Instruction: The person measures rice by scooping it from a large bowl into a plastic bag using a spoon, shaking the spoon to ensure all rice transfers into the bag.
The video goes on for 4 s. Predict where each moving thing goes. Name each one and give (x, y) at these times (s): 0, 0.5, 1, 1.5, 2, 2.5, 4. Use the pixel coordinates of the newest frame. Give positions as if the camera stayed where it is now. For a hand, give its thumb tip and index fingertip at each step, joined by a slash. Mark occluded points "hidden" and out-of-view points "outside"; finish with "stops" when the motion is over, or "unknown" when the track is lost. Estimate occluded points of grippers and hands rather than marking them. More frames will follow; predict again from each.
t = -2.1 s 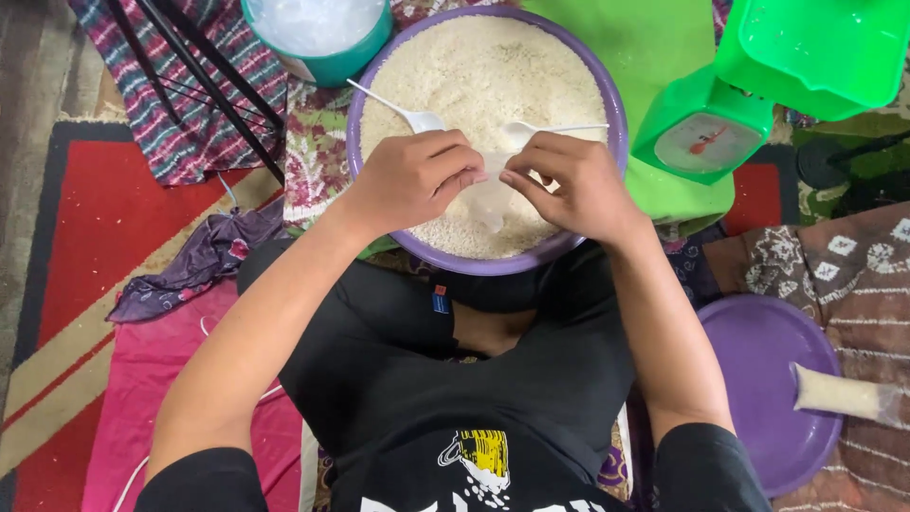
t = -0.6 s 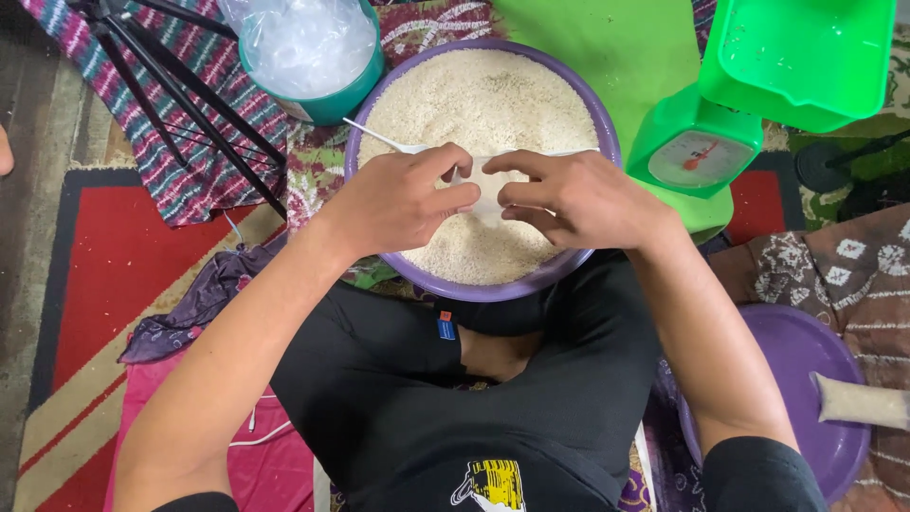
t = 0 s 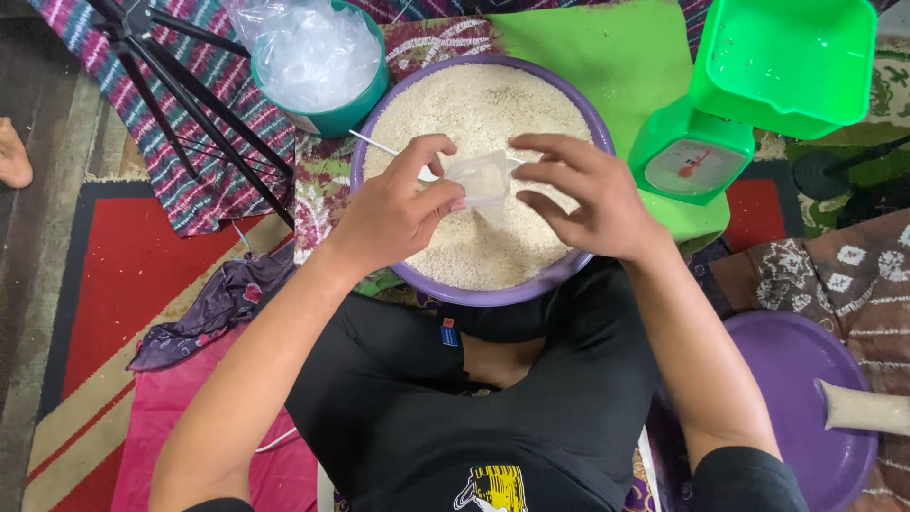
small clear plastic bag: (479, 181) (441, 166) (426, 159) (474, 144) (483, 97) (442, 124) (436, 163)
white plastic spoon: (537, 165) (534, 167) (521, 147) (536, 180) (571, 173) (539, 149) (510, 159)
left hand: (463, 194)/(459, 193) (430, 192)/(425, 188) (414, 189)/(418, 180) (458, 166)/(462, 166) (463, 119)/(470, 121) (416, 149)/(434, 153) (412, 183)/(444, 191)
right hand: (517, 191)/(509, 176) (553, 180)/(570, 138) (547, 134)/(542, 135) (547, 179)/(544, 184) (586, 183)/(573, 182) (592, 161)/(583, 157) (567, 166)/(564, 156)

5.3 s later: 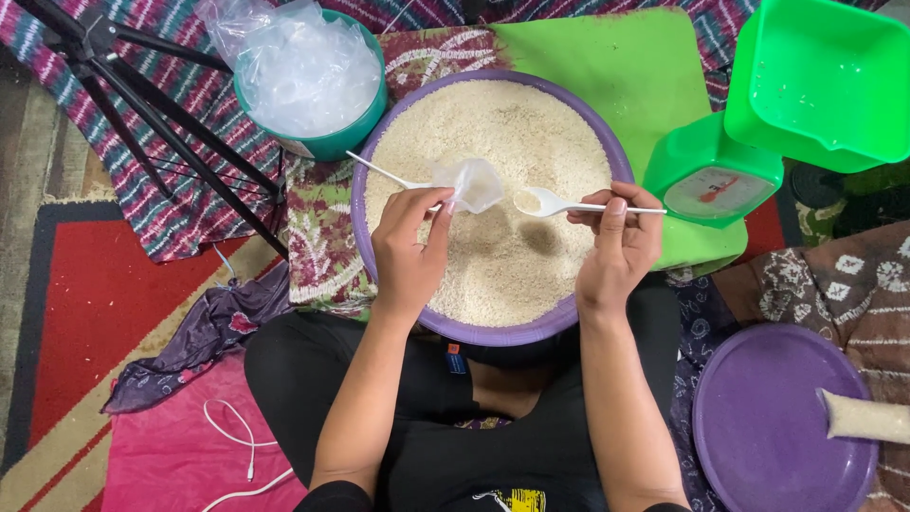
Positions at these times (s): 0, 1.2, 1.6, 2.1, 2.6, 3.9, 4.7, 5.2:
small clear plastic bag: (471, 186) (484, 229) (490, 230) (497, 229) (485, 223) (438, 226) stops
white plastic spoon: (576, 206) (572, 209) (528, 226) (526, 217) (518, 216) (505, 201) stops
left hand: (450, 204)/(454, 188) (473, 209)/(471, 203) (482, 211)/(480, 204) (490, 220)/(492, 217) (473, 217)/(472, 217) (374, 240)/(370, 225) (305, 234)/(290, 219) (298, 232)/(289, 220)
right hand: (625, 200)/(620, 185) (617, 203)/(617, 186) (533, 240)/(532, 230) (521, 227)/(512, 221) (518, 221)/(513, 208) (713, 241)/(705, 231) (729, 219)/(716, 200) (724, 227)/(714, 207)

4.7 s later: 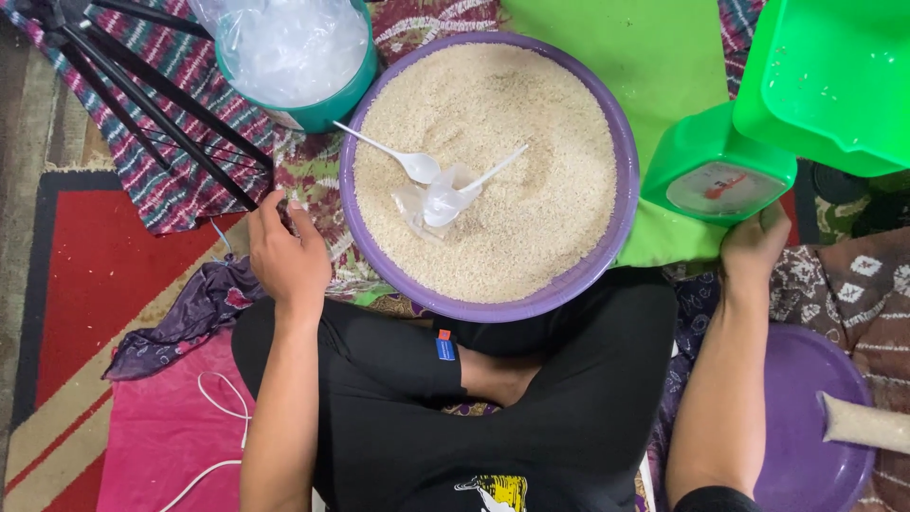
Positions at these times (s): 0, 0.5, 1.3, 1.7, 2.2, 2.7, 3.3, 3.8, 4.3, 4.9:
small clear plastic bag: (432, 203) (432, 203) (432, 203) (437, 209) (467, 249) (390, 227) (390, 227) (390, 227) (464, 299) (476, 233)
white plastic spoon: (473, 185) (473, 185) (473, 185) (473, 185) (494, 223) (387, 177) (387, 177) (387, 177) (475, 266) (488, 216)
purple basin of rice: (489, 175) (489, 175) (489, 175) (489, 175) (489, 175) (476, 177) (488, 159) stops
left hand: (295, 209)/(280, 193) (287, 206)/(279, 194) (407, 196)/(444, 174) (417, 184)/(435, 188) (446, 243)/(451, 254) (367, 209)/(365, 204) (368, 194)/(367, 189) (405, 211)/(409, 211) (436, 254)/(457, 277) (461, 231)/(474, 227)
right hand: (749, 204)/(737, 183) (743, 213)/(734, 190) (593, 243)/(587, 233) (464, 212)/(452, 188) (507, 221)/(497, 226) (598, 106)/(606, 73) (609, 69)/(593, 41) (503, 144)/(479, 113) (505, 242)/(492, 235) (489, 213)/(480, 208)

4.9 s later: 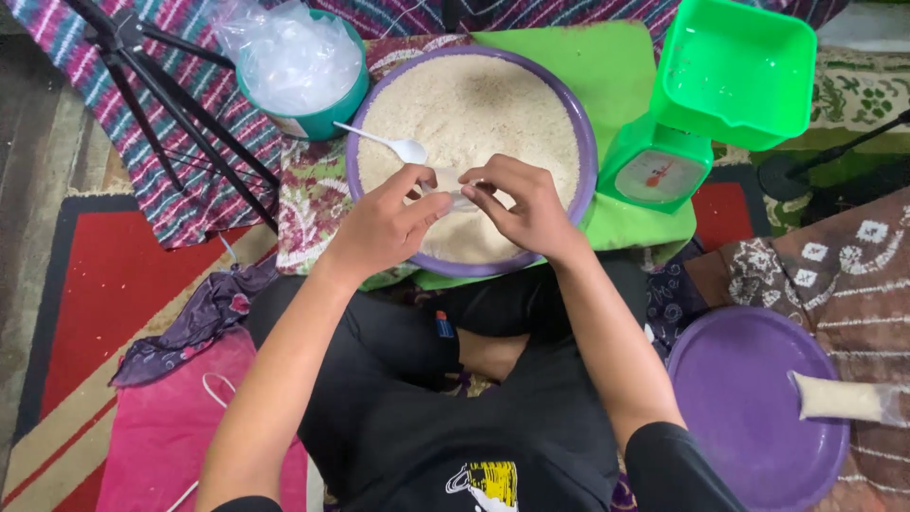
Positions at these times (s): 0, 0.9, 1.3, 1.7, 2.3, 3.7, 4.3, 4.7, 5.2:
small clear plastic bag: (452, 191) (433, 147) (435, 149) (430, 158) (433, 160) (433, 159) (437, 163) stops
white plastic spoon: (466, 192) (474, 168) (496, 174) (533, 156) (518, 161) (477, 174) (527, 172) (524, 161) (530, 166)
left hand: (444, 207)/(456, 206) (426, 184)/(448, 183) (427, 184)/(450, 184) (423, 186)/(432, 179) (424, 189)/(434, 185) (428, 196)/(442, 198) stops
right hand: (467, 190)/(460, 184) (477, 173)/(476, 173) (501, 185)/(514, 185) (543, 159)/(550, 165) (531, 167)/(533, 170) (489, 184)/(491, 187) (532, 173)/(536, 178) (541, 166)/(545, 175) (539, 171)/(544, 175)

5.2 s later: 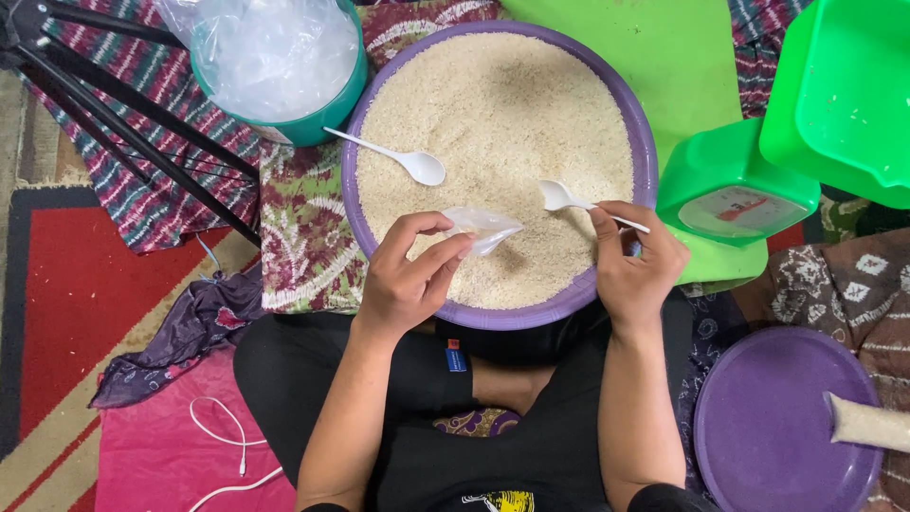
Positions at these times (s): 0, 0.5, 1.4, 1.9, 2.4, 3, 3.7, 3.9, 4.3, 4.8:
small clear plastic bag: (482, 230) (481, 229) (481, 230) (474, 232) (492, 224) (488, 222) (474, 228) (472, 222) (442, 197) (443, 213)
white plastic spoon: (586, 205) (607, 201) (628, 199) (559, 238) (530, 229) (535, 240) (597, 207) (601, 211) (612, 220) (614, 228)
left hand: (462, 242)/(472, 239) (462, 242)/(473, 241) (460, 242)/(472, 240) (465, 246)/(476, 244) (468, 248)/(474, 256) (458, 233)/(474, 241) (452, 220)/(459, 217) (446, 212)/(452, 212) (416, 180)/(421, 181) (422, 229)/(430, 225)
right hand: (592, 203)/(598, 210) (626, 204)/(633, 209) (648, 197)/(651, 204) (577, 243)/(592, 248) (547, 227)/(537, 240) (578, 247)/(583, 253) (645, 217)/(631, 207) (651, 217)/(632, 209) (668, 216)/(646, 206) (655, 212)/(636, 200)

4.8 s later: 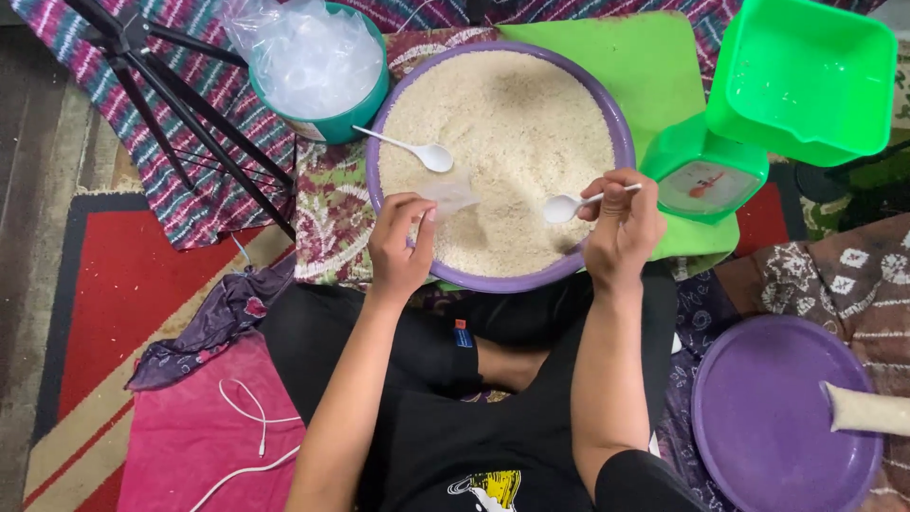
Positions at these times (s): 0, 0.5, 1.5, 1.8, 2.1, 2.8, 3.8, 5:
small clear plastic bag: (448, 195) (438, 199) (449, 209) (449, 210) (455, 215) (464, 219) (447, 212) (451, 217)
white plastic spoon: (586, 201) (573, 220) (589, 218) (579, 220) (574, 220) (514, 246) (607, 205) (571, 205)
left hand: (431, 207)/(437, 205) (427, 218)/(432, 211) (431, 226)/(441, 222) (427, 224)/(436, 214) (431, 226)/(433, 214) (442, 231)/(446, 229) (421, 223)/(424, 221) (429, 225)/(429, 227)
right hand: (616, 183)/(603, 179) (607, 213)/(588, 217) (613, 222)/(599, 221) (605, 227)/(592, 224) (608, 228)/(593, 226) (546, 250)/(535, 248) (636, 212)/(624, 203) (604, 209)/(590, 203)

